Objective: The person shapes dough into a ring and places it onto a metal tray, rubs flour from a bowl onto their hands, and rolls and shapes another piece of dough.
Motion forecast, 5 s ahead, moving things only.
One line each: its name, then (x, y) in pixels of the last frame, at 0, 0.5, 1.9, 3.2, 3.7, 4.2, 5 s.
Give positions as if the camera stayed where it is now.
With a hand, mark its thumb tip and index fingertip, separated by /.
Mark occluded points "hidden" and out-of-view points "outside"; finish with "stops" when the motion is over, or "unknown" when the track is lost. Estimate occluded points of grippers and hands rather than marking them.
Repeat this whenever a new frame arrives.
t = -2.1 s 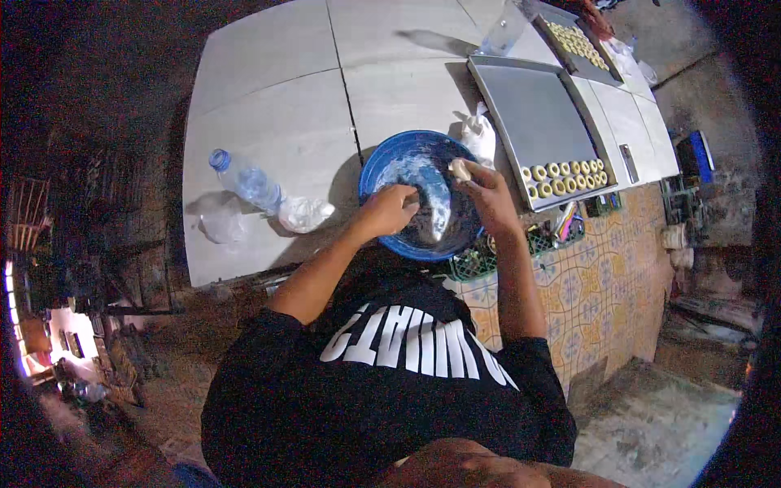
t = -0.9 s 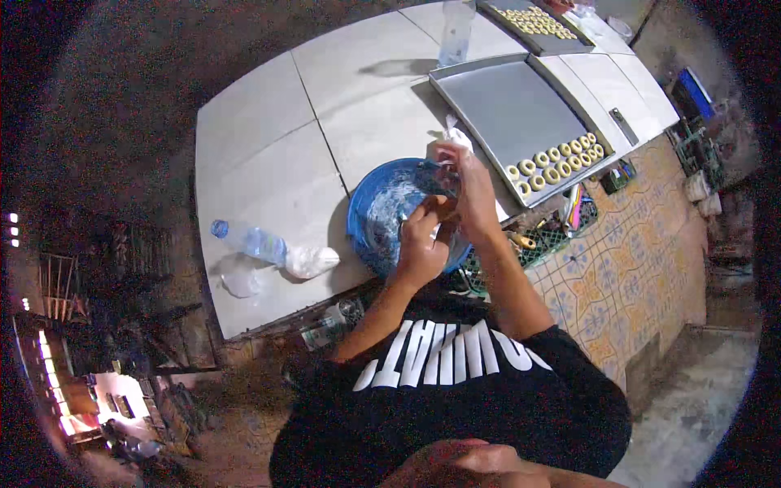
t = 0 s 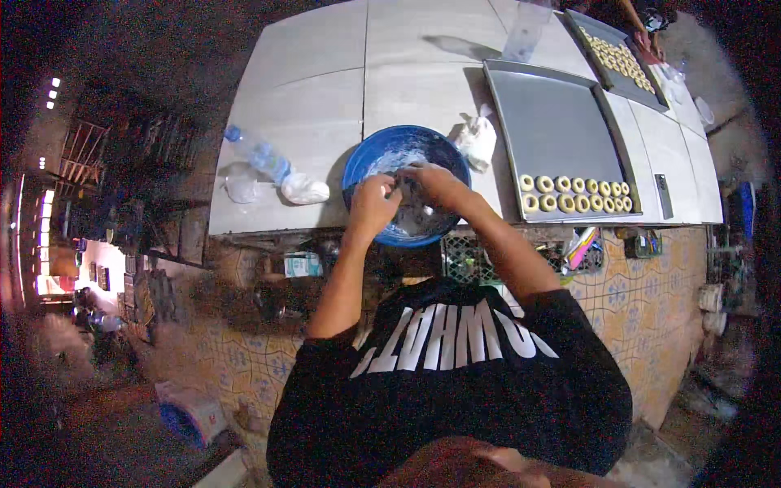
small piece of pale dough: hidden hidden (414, 147) hidden (576, 203) (583, 213) (596, 224)
left hand: (396, 188)/(392, 184) (393, 197)/(387, 193) (396, 196)/(395, 194) (517, 168)/(508, 192) (572, 192)/(567, 189) (580, 208)/(582, 202) (597, 223)/(596, 207)
right hand: (406, 189)/(399, 175) (405, 192)/(409, 190) (410, 153)/(408, 150) (509, 188)/(510, 163) (574, 214)/(580, 187) (572, 235)/(593, 195) (595, 234)/(600, 221)

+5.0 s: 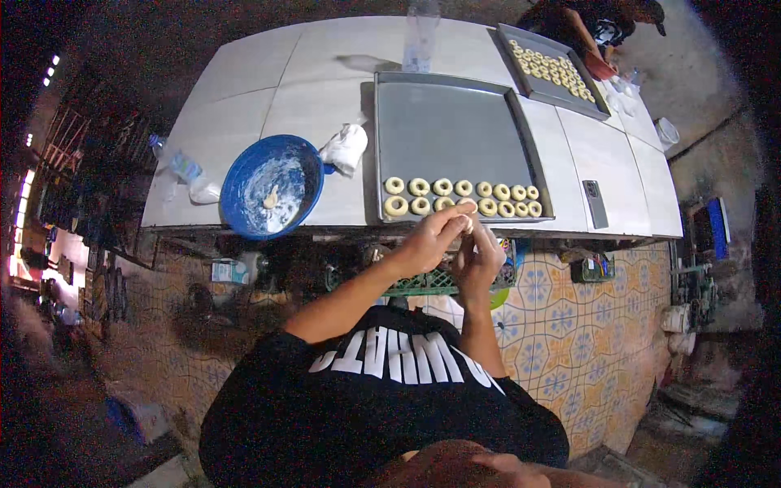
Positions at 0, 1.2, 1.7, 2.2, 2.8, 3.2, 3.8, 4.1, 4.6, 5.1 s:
small piece of pale dough: (466, 222) (484, 224) (457, 222) (460, 212) (445, 201) (481, 253) hidden hidden hidden hidden
left hand: (463, 220)/(471, 205) (478, 231)/(479, 230) (442, 227)/(459, 214) (456, 223)/(460, 197) (443, 201)/(453, 188) (488, 263)/(508, 223) (473, 222)/(486, 128) (466, 245)/(488, 145) (455, 228)/(470, 113) (467, 254)/(499, 172)
right hand: (468, 234)/(468, 217) (487, 228)/(484, 226) (466, 219)/(451, 233) (462, 218)/(459, 204) (483, 222)/(440, 205) (532, 194)/(502, 170) (490, 266)/(497, 167) (513, 232)/(501, 145) (512, 243)/(510, 157) (532, 270)/(539, 163)

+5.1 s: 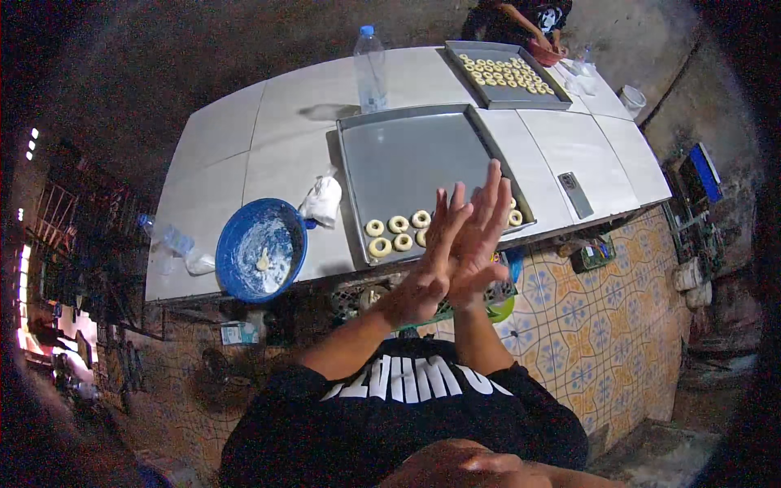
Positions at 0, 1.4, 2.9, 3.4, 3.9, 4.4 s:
left hand: (441, 288)/(461, 199) (420, 253)/(410, 169) (433, 277)/(418, 178) (414, 337)/(423, 220) (403, 293)/(400, 178) (357, 231)/(389, 163)
right hand: (507, 288)/(498, 180) (443, 271)/(433, 184) (483, 301)/(441, 190) (440, 298)/(427, 176) (425, 302)/(418, 203) (359, 326)/(324, 229)

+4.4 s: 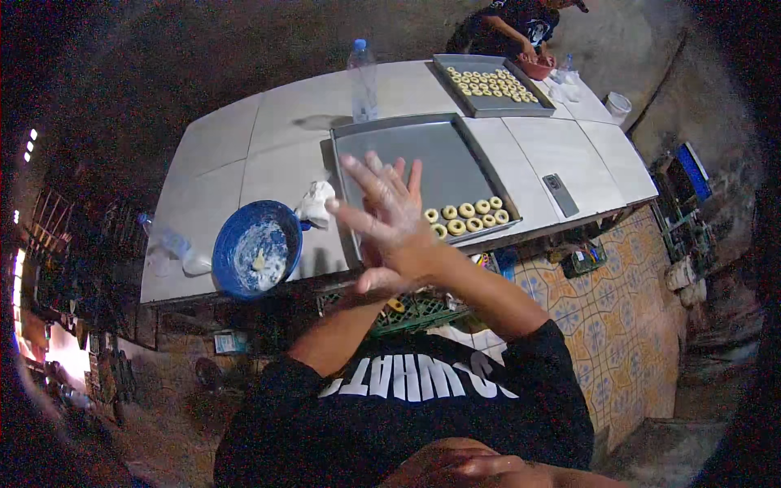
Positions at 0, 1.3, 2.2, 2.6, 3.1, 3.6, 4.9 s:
left hand: (354, 209)/(383, 155) (294, 216)/(323, 131) (284, 214)/(327, 155) (331, 206)/(366, 153) (271, 189)/(322, 149) (177, 237)/(205, 182) (174, 244)/(208, 178)
right hand: (354, 299)/(324, 206) (354, 266)/(346, 164) (314, 275)/(285, 182) (326, 273)/(318, 178) (298, 236)/(301, 156) (199, 308)/(176, 234) (197, 250)/(191, 177)

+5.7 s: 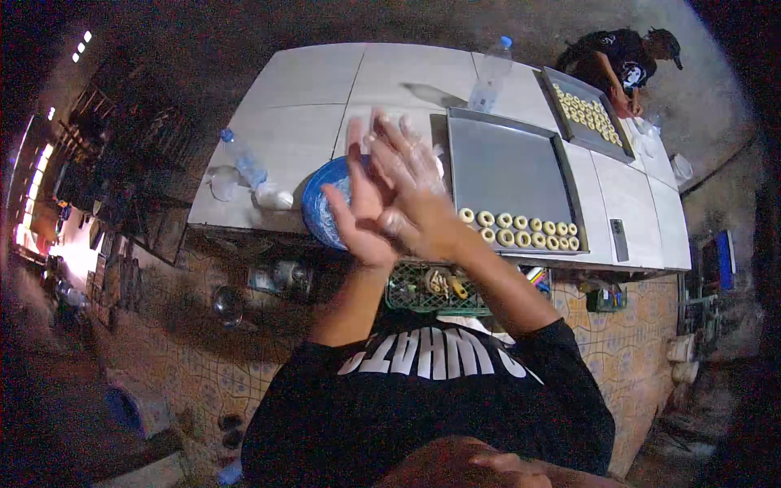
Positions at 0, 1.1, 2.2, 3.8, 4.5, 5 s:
left hand: (311, 187)/(358, 125) (340, 208)/(365, 143) (361, 201)/(361, 123) unknown
right hand: (371, 227)/(368, 138) (375, 181)/(371, 112) (422, 147)/(387, 115) (350, 284)/(344, 165) (389, 247)/(378, 159) (379, 285)/(355, 209)

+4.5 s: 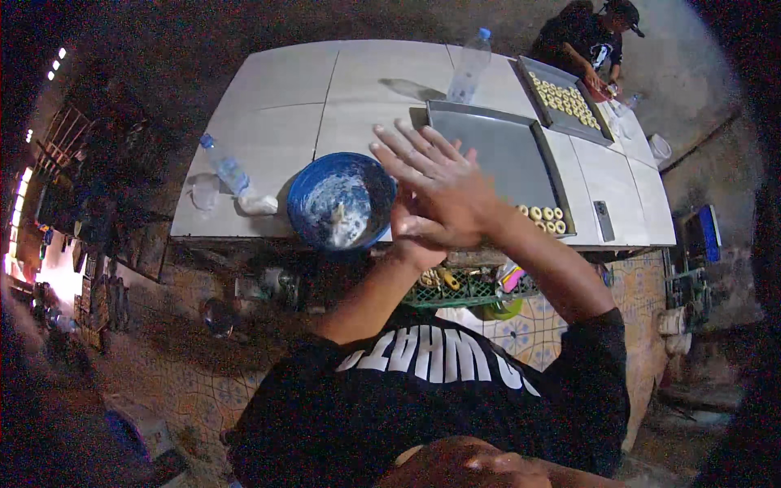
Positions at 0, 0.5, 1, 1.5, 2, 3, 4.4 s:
left hand: (395, 162)/(447, 138) (392, 159)/(446, 147) (386, 157)/(430, 138) (383, 161)/(435, 146) (407, 167)/(452, 151) (367, 161)/(423, 136) (369, 164)/(423, 147)
right hand: (392, 243)/(376, 153) (381, 282)/(352, 206) (399, 267)/(372, 198) (391, 211)/(386, 135) (357, 251)/(332, 177) (392, 277)/(363, 204) (346, 217)/(351, 154)

